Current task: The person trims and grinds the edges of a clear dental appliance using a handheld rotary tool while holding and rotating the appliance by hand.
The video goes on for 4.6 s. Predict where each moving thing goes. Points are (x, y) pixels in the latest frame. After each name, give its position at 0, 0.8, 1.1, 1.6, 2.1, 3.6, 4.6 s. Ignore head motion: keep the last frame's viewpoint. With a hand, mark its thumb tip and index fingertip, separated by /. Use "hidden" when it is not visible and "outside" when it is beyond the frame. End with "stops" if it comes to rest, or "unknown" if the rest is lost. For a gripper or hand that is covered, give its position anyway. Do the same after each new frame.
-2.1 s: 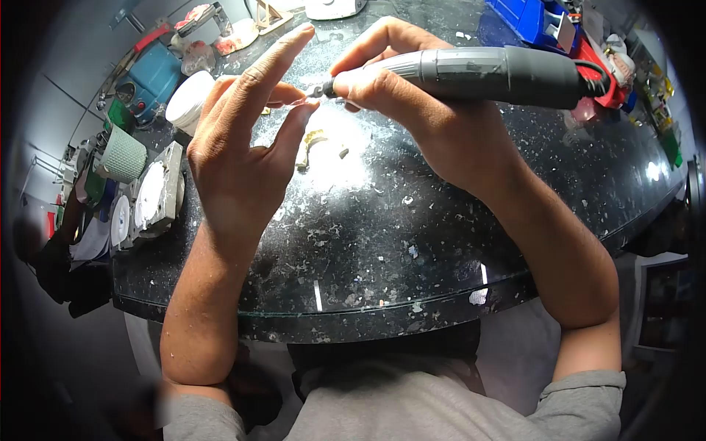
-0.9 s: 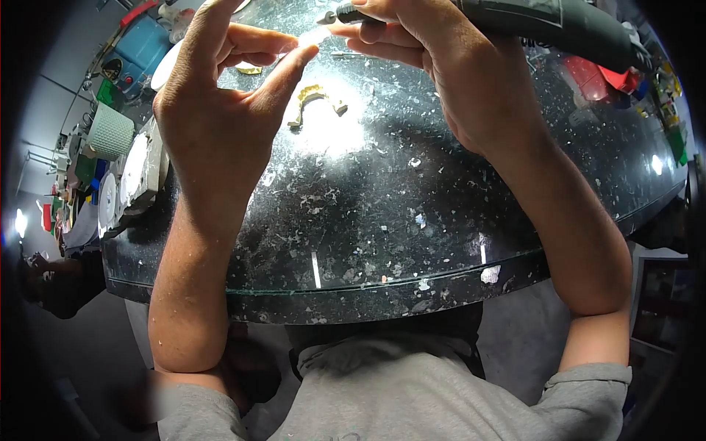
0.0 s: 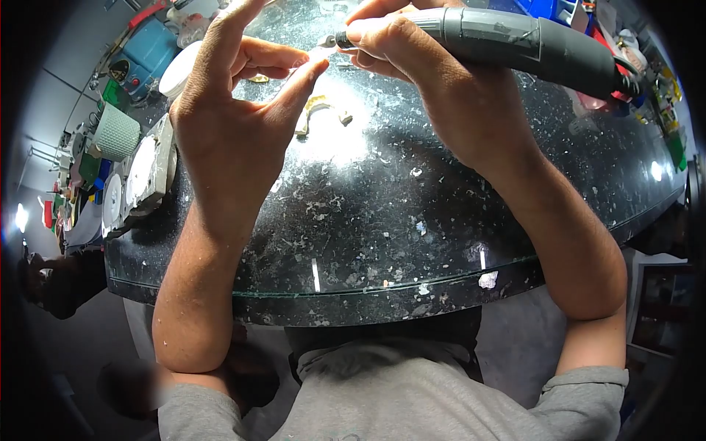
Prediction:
gray handheld rotary tool: (485, 36) (496, 26) (470, 65) (487, 64) (468, 76) (509, 53) (500, 59)
clear dental appliance: (318, 54) (316, 45) (335, 39) (327, 41) (314, 26) (300, 42) (302, 47)
left hand: (327, 69)/outside (318, 64)/outside (319, 66)/(313, 18) (318, 73)/(303, 48) (300, 51)/outside (307, 55)/(289, 34) (308, 59)/(292, 36)
right hand: (368, 36)/(370, 30) (376, 2)/(372, 8) (370, 47)/outside (358, 37)/outside (374, 30)/outside (374, 35)/(362, 14) (360, 48)/(345, 23)

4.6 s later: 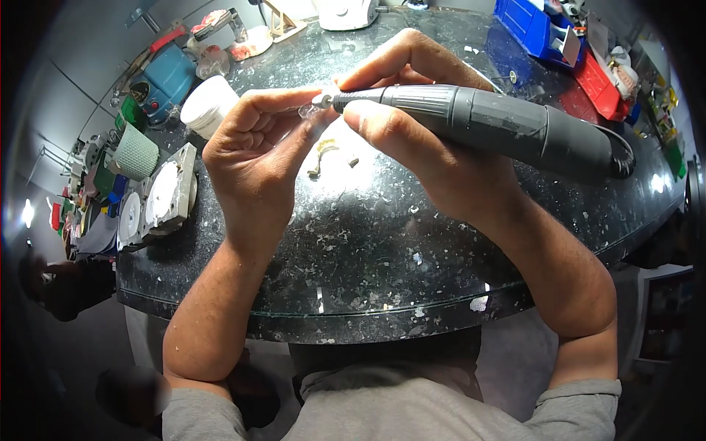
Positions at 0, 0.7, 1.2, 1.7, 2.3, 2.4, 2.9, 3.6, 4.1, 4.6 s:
gray handheld rotary tool: (474, 119) (476, 118) (465, 124) (466, 122) (459, 139) (459, 144) (489, 94) (492, 69) (496, 70) (458, 123)
clear dental appliance: (317, 105) (317, 106) (314, 109) (311, 94) (349, 89) (349, 91) (336, 88) (332, 94) (335, 92) (337, 99)
left hand: (322, 115)/(308, 94) (323, 117)/(309, 96) (319, 117)/(309, 96) (312, 107)/(305, 88) (334, 118)/(329, 82) (328, 115)/(326, 85) (312, 108)/(315, 81) (313, 106)/(314, 81) (314, 108)/(316, 86) (321, 110)/(326, 85)
right hand: (363, 117)/(352, 92) (365, 111)/(354, 89) (352, 124)/(346, 94) (344, 108)/(347, 80) (382, 95)/(374, 46) (381, 94)/(369, 48) (381, 69)/(362, 43) (386, 73)/(387, 66) (408, 66)/(397, 56) (355, 121)/(339, 71)

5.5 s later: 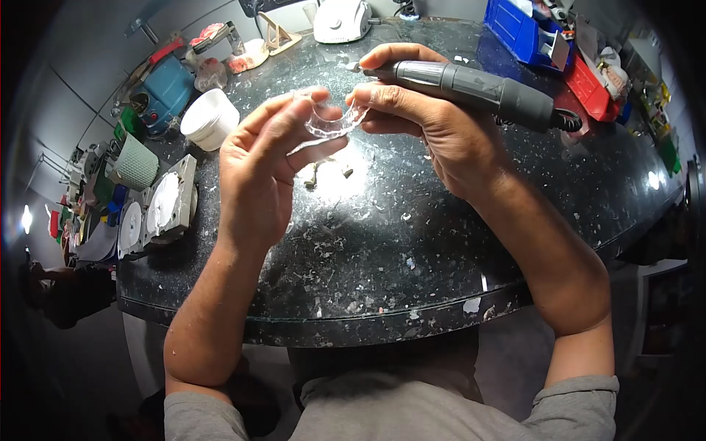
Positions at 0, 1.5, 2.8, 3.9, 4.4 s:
gray handheld rotary tool: (463, 85) (453, 101) (452, 107) (451, 114) (451, 107)
clear dental appliance: (332, 129) (316, 118) (314, 95) (308, 93) (299, 91)
left hand: (289, 107)/(310, 87) (277, 104)/(298, 102) (309, 117)/(315, 97) (306, 115)/(302, 103) (295, 110)/(295, 102)
right hand: (372, 88)/(363, 63) (357, 100)/(361, 88) (366, 91)/(362, 65) (363, 101)/(368, 86) (367, 101)/(361, 85)

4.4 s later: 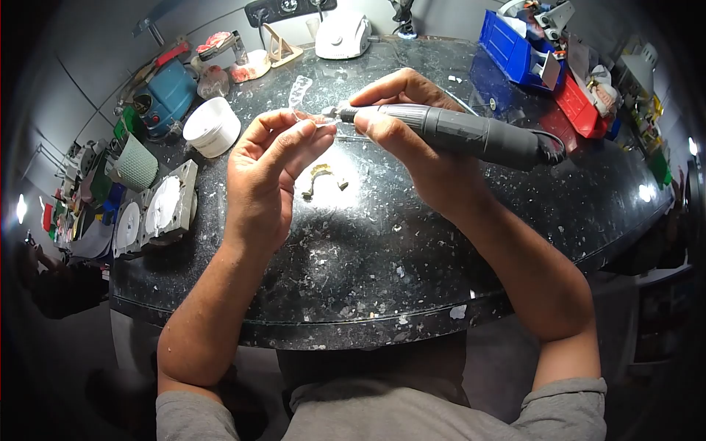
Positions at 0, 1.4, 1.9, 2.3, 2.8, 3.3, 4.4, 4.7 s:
gray handheld rotary tool: (441, 129) (446, 118) (433, 136) (447, 133) (449, 127) (437, 140) (432, 161) (433, 164)
clear dental appliance: (304, 108) (319, 123) (307, 114) (314, 117) (330, 124) (316, 119) (316, 113) (316, 113)
left hand: (300, 126)/(299, 118) (301, 129)/(301, 109) (312, 136)/(307, 122) (315, 135)/(308, 122) (294, 127)/(311, 116) (304, 125)/(310, 115) (319, 143)/(308, 129) (321, 145)/(309, 132)
right hand: (367, 123)/(362, 107) (375, 110)/(366, 105) (356, 131)/(351, 114) (360, 100)/(370, 79) (372, 96)/(375, 70) (359, 125)/(359, 107) (357, 141)/(350, 120) (356, 139)/(350, 118)

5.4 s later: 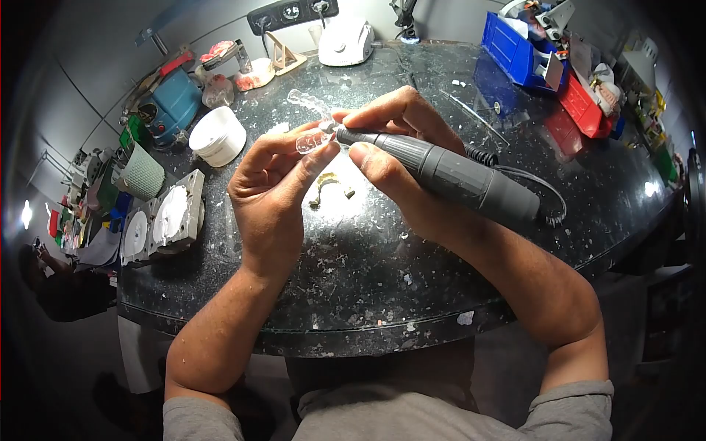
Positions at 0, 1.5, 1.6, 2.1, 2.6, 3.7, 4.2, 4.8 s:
gray handheld rotary tool: (439, 170) (456, 144) (461, 141) (445, 155) (430, 172) (438, 171) (435, 173) (453, 139)
clear dental appliance: (320, 121) (344, 127) (346, 126) (325, 112) (331, 110) (322, 120) (326, 110) (340, 110)
left hand: (325, 158)/(313, 143) (340, 164)/(332, 136) (340, 162)/(337, 134) (313, 142)/(315, 126) (321, 152)/(313, 128) (312, 148)/(306, 118) (322, 154)/(311, 123) (327, 149)/(331, 127)
right hand: (359, 156)/(354, 131) (364, 129)/(370, 93) (367, 129)/(376, 91) (370, 135)/(361, 103) (350, 157)/(354, 126) (358, 162)/(349, 129) (356, 166)/(350, 125) (370, 111)/(377, 80)

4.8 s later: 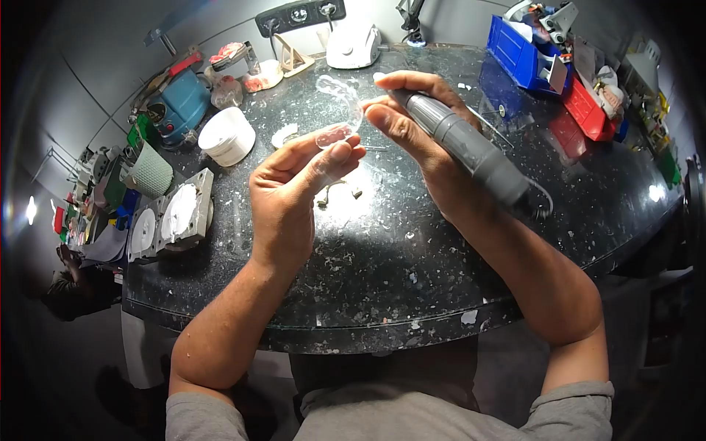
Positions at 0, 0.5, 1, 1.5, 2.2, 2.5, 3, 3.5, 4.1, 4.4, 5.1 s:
gray handheld rotary tool: (458, 141) (456, 148) (440, 166) (440, 188) (429, 205) (432, 204) (432, 205) (434, 205) (426, 208) (427, 203) (428, 210)
clear dental appliance: (349, 112) (350, 133) (336, 143) (337, 145) (323, 150) (323, 150) (324, 146) (327, 144) stops
left hand: (337, 150)/(340, 128) (333, 146)/(349, 137) (320, 142)/(341, 123) (334, 148)/(348, 127) (339, 151)/(342, 121) (339, 153)/(341, 118) (341, 154)/(342, 120) (336, 155)/(341, 135) (337, 158)/(336, 136) (338, 159)/(338, 138) (331, 154)/(331, 133)
right hand: (378, 113)/(385, 84) (371, 131)/(371, 102) (356, 154)/(355, 129) (363, 156)/(364, 119) (362, 178)/(352, 144) (355, 178)/(357, 141) (369, 178)/(355, 145) (369, 177)/(358, 144) (366, 178)/(350, 147) (363, 177)/(356, 142) (365, 183)/(353, 152)

